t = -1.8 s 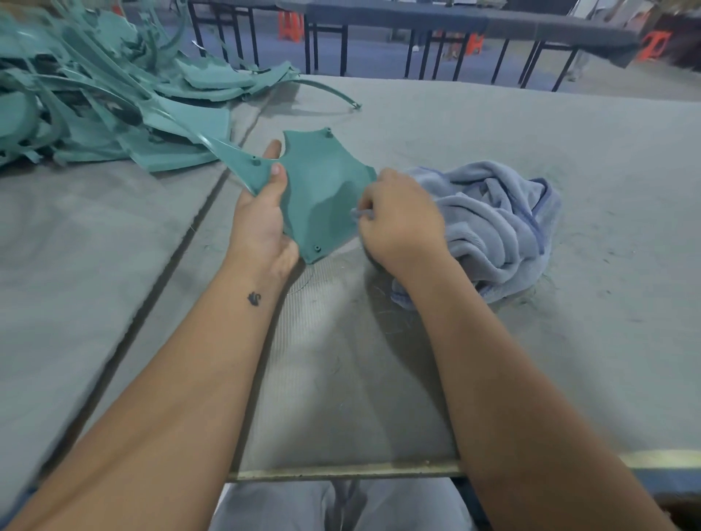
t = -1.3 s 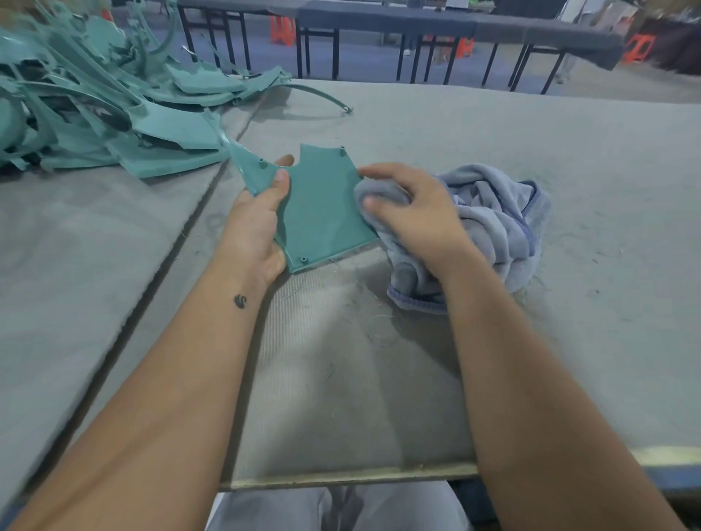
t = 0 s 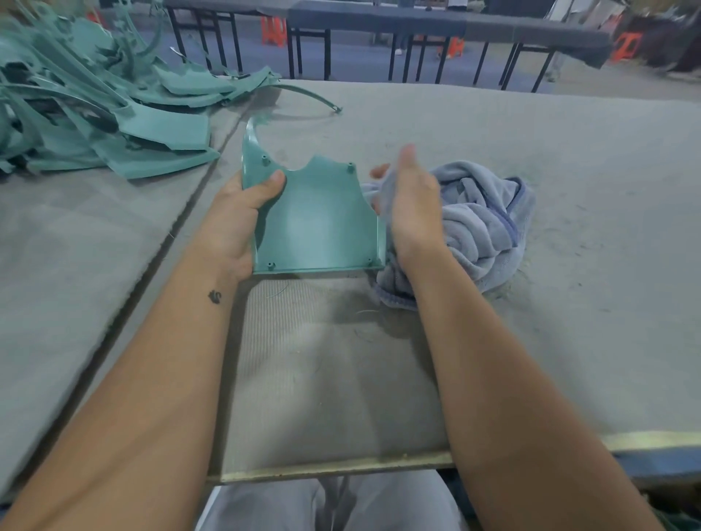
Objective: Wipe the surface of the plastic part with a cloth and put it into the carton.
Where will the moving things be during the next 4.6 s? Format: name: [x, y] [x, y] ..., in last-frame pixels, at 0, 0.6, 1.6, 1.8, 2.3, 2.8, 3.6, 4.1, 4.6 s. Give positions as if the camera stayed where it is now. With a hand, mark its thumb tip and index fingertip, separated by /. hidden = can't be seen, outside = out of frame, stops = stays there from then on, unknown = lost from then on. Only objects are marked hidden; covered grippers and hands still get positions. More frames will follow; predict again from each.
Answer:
teal plastic part with curved arm: [315, 219] [285, 209] [316, 160] [353, 154] outside outside hidden hidden hidden
blue-grey cloth: [473, 228] [451, 226] [477, 221] stops
left hand: [283, 176]/[292, 164] [266, 169]/[313, 182] [269, 166]/[293, 154] [315, 168]/[309, 146] [537, 218]/[560, 230] outside [624, 285]/[674, 305] [265, 204]/[278, 204] [191, 190]/[169, 170]
right hand: [400, 152]/[370, 190] [291, 235]/[291, 230] [381, 131]/[328, 178] [343, 203]/[343, 176] outside outside [664, 223]/[638, 207] [273, 189]/[263, 187] [294, 198]/[288, 194]

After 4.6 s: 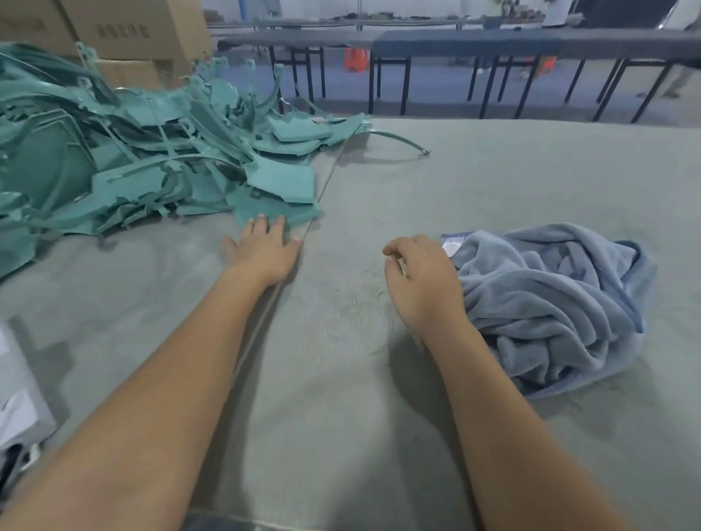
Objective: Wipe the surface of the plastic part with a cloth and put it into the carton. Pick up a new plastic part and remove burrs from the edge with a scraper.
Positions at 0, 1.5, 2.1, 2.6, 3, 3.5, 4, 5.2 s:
blue-grey cloth: [548, 304] [606, 320] [663, 309] [642, 325] stops
teal plastic part with curved arm: [272, 208] [378, 192] [399, 212] [459, 234] [326, 177] [424, 213] [389, 244] [404, 267]
yellow-handled scraper knife: hidden hidden [514, 275] [508, 278] [493, 277] [508, 202] [479, 272] [440, 225]
left hand: [297, 236]/[279, 216] [372, 219]/[372, 217] [388, 237]/[388, 239] [434, 255]/[460, 249] [354, 220]/[372, 203] [398, 238]/[399, 230] [358, 238]/[353, 217] [410, 238]/[431, 244]
right hand: [392, 256]/[385, 250] [460, 263]/[473, 278] [549, 262]/[536, 258] [536, 281]/[533, 274] [520, 286]/[525, 276] [516, 215]/[516, 214] [492, 266]/[497, 269] [441, 236]/[433, 232]

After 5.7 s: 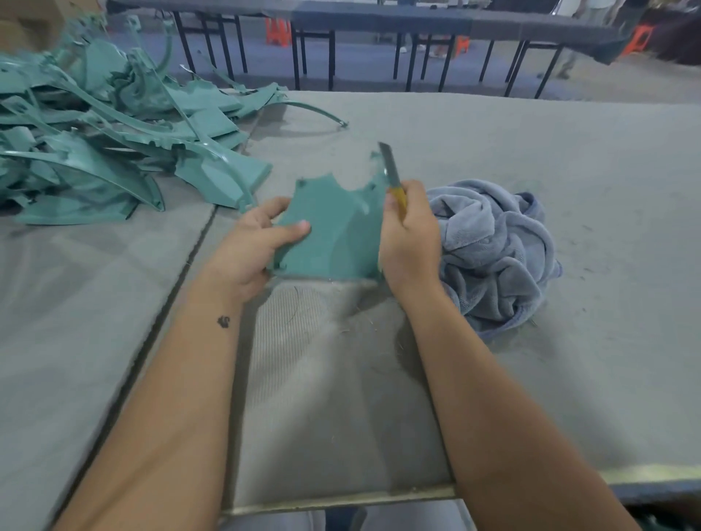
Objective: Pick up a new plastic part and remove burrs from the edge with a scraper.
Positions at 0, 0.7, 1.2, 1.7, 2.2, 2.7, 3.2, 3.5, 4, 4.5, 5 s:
teal plastic part with curved arm: [334, 230] [322, 203] [318, 180] [313, 182] [315, 192] [318, 193] [316, 189] [316, 195] [323, 192] [324, 202] [326, 200]
yellow-handled scraper knife: [395, 186] [355, 201] [319, 241] [320, 243] [357, 214] [324, 242] [340, 224] [388, 212] [331, 235] [386, 209] [352, 225]
left hand: [308, 227]/[309, 203] [308, 214]/[316, 205] [296, 215]/[302, 203] [294, 211]/[302, 201] [294, 218]/[303, 205] [295, 221]/[307, 209] [298, 222]/[306, 208] [296, 224]/[306, 212] [299, 222]/[311, 216] [297, 227]/[308, 217] [305, 225]/[314, 207]
right hand: [393, 193]/[385, 198] [355, 198]/[347, 205] [321, 238]/[322, 260] [326, 238]/[330, 260] [356, 215]/[354, 233] [327, 237]/[331, 260] [346, 219]/[344, 240] [385, 201]/[379, 216] [336, 230]/[339, 253] [387, 200]/[381, 213] [357, 217]/[356, 238]

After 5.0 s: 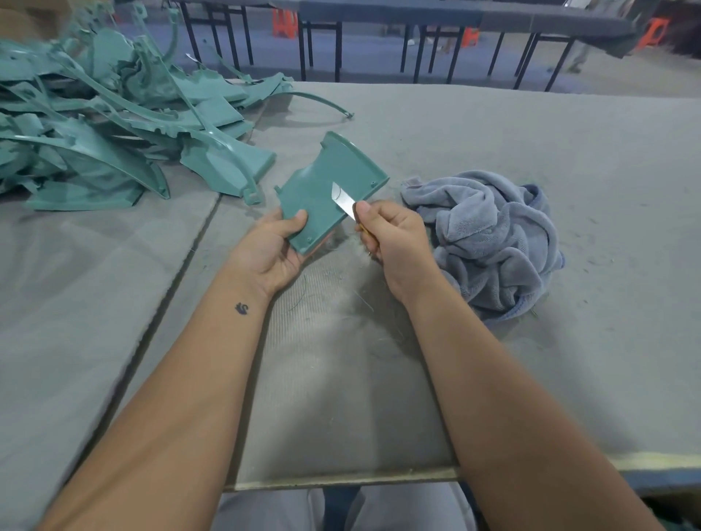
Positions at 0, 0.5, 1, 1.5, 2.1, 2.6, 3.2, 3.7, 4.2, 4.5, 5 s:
teal plastic part with curved arm: [329, 188] [323, 184] [323, 185] [319, 185] [314, 180] [310, 179] [312, 181] [301, 173] [312, 195] [316, 203] [302, 183]
yellow-handled scraper knife: [354, 212] [410, 192] [393, 193] [369, 198] [340, 219] [328, 238] [326, 244] [350, 212] [410, 183] [372, 200] [399, 180]
left hand: [308, 213]/[316, 194] [299, 210]/[308, 192] [301, 211]/[303, 188] [298, 211]/[298, 189] [294, 208]/[299, 189] [290, 207]/[298, 189] [290, 210]/[298, 186] [288, 204]/[286, 177] [274, 191]/[267, 179] [274, 197]/[275, 189] [321, 206]/[327, 200]
right hand: [359, 205]/[357, 226] [407, 193]/[399, 195] [396, 190]/[386, 205] [374, 204]/[370, 211] [343, 225]/[341, 231] [330, 240]/[329, 245] [331, 246]/[329, 254] [350, 217]/[351, 226] [397, 183]/[402, 190] [362, 203]/[358, 205] [384, 183]/[376, 182]

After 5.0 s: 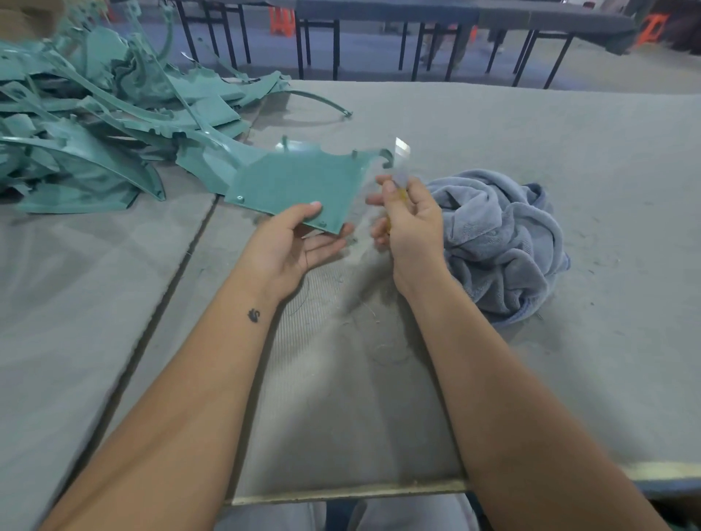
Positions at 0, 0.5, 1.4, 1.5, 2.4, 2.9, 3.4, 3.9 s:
teal plastic part with curved arm: [301, 184] [278, 184] [306, 194] [304, 191] [310, 199] [307, 199] [306, 199] [300, 194]
yellow-handled scraper knife: [401, 181] [330, 222] [327, 223] [328, 221] [356, 198] [362, 193] [383, 190] [409, 199]
left hand: [321, 208]/[327, 202] [307, 200]/[309, 201] [311, 199]/[316, 203] [313, 206]/[316, 207] [317, 212]/[319, 210] [314, 214]/[316, 209] [310, 217]/[312, 212] [298, 216]/[292, 210]
right hand: [385, 184]/[377, 183] [333, 216]/[342, 241] [334, 217]/[344, 243] [336, 217]/[345, 243] [360, 199]/[368, 224] [366, 196]/[370, 216] [380, 191]/[383, 208] [409, 189]/[401, 196]

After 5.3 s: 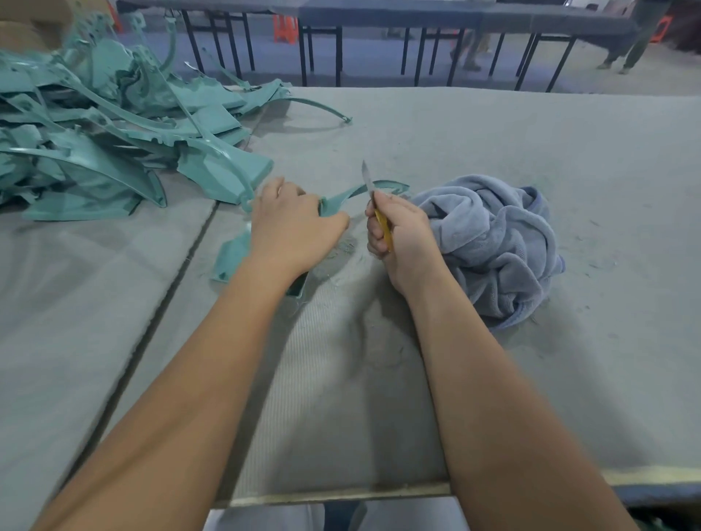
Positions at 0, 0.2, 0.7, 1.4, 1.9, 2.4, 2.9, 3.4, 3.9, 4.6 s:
teal plastic part with curved arm: [279, 241] [277, 251] [273, 253] [266, 255] stops
yellow-handled scraper knife: [375, 204] [357, 210] [349, 217] [400, 189] [421, 198] [419, 191] [417, 197] [379, 209] [412, 197] [397, 204]
left hand: [338, 216]/[317, 216] [348, 234]/[327, 225] [346, 224]/[327, 222] [332, 222]/[302, 240] [341, 213]/[295, 242] [341, 214]/[294, 240] [348, 218]/[303, 243] [348, 220]/[303, 245] [344, 218]/[299, 242] [351, 222]/[304, 247]
right hand: [373, 195]/[370, 213] [357, 202]/[363, 225] [354, 210]/[360, 234] [383, 191]/[392, 207] [424, 198]/[414, 206] [425, 192]/[407, 200] [422, 197]/[408, 211] [387, 205]/[389, 224] [410, 201]/[406, 214] [404, 203]/[404, 222]

